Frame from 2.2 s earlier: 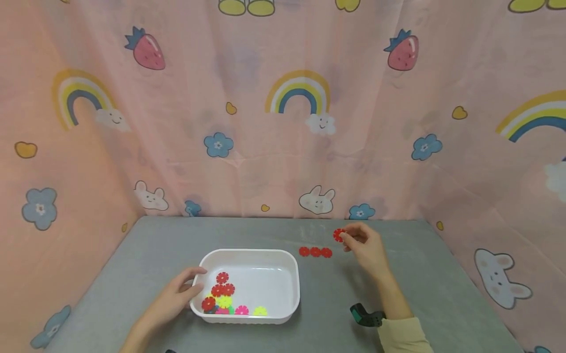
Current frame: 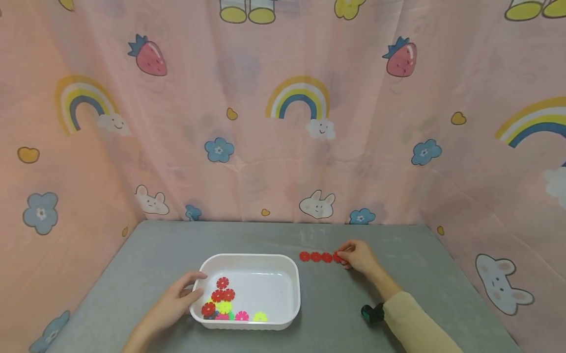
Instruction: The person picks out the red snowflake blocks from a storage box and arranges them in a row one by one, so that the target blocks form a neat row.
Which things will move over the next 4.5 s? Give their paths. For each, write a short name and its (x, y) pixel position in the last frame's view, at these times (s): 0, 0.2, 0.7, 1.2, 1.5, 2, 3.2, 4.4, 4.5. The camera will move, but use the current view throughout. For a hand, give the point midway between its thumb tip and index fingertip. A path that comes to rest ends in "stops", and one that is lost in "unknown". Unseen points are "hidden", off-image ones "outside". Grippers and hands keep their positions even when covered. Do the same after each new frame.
right hand: (346, 251) (346, 252) (347, 252) (349, 250) (346, 243) (331, 236) (258, 264) (236, 293) (237, 293)

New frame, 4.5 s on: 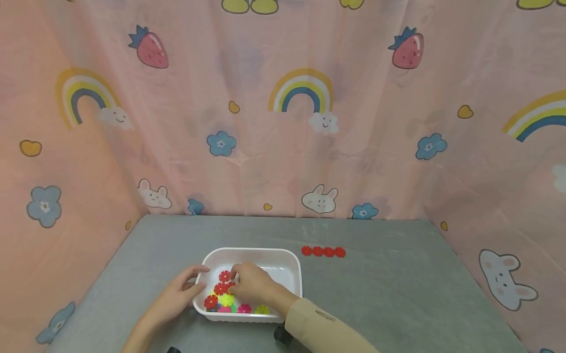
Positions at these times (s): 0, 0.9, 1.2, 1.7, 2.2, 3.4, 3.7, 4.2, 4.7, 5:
red snowflake block: (230, 287) (237, 287) (242, 285) (262, 277) (289, 274) (346, 245) (350, 245) (352, 251) stops
right hand: (239, 287) (247, 285) (252, 283) (271, 274) (298, 270) (355, 241) (359, 241) (361, 247) stops

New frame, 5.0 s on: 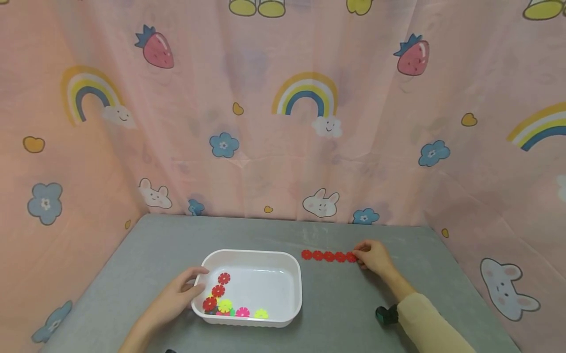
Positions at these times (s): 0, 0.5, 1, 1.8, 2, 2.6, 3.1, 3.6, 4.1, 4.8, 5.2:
red snowflake block: (210, 304) (210, 304) (210, 304) (210, 304) (210, 304) (210, 304) (210, 303) (210, 303) (213, 298) (231, 294) (263, 289)
right hand: (361, 251) (359, 242) (339, 241) (275, 260) (260, 267) (233, 284) (221, 297) (221, 302) (226, 296) (242, 291) (272, 285)

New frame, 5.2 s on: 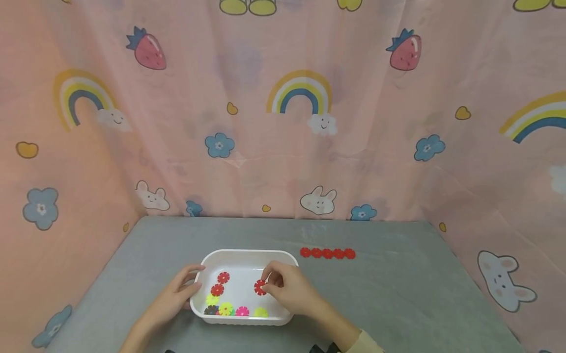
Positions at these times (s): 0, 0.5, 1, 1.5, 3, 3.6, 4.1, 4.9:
red snowflake block: (261, 287) (294, 276) (323, 266) (350, 254) (361, 253) stops
right hand: (270, 284) (303, 271) (331, 262) (358, 250) (369, 249) (372, 247) (359, 240) (322, 245)

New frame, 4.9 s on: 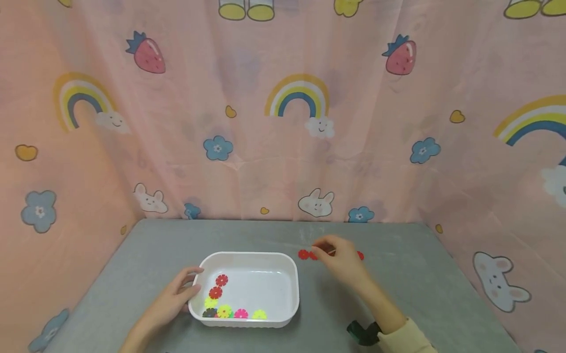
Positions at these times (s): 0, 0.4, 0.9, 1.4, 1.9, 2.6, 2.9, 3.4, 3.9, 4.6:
right hand: (320, 247) (310, 251) (292, 255) (264, 262) (237, 275) (223, 288) (224, 290) (226, 291) (228, 290) (236, 287)

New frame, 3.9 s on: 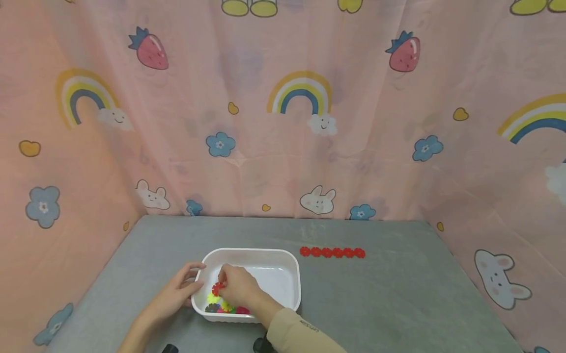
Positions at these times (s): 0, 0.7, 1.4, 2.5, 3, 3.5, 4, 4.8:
red snowflake block: (218, 288) (226, 287) (258, 282) (342, 275) (364, 253) (372, 244) (373, 251) (371, 253)
right hand: (230, 287) (238, 283) (270, 278) (350, 270) (372, 249) (381, 241) (381, 246) (380, 247)

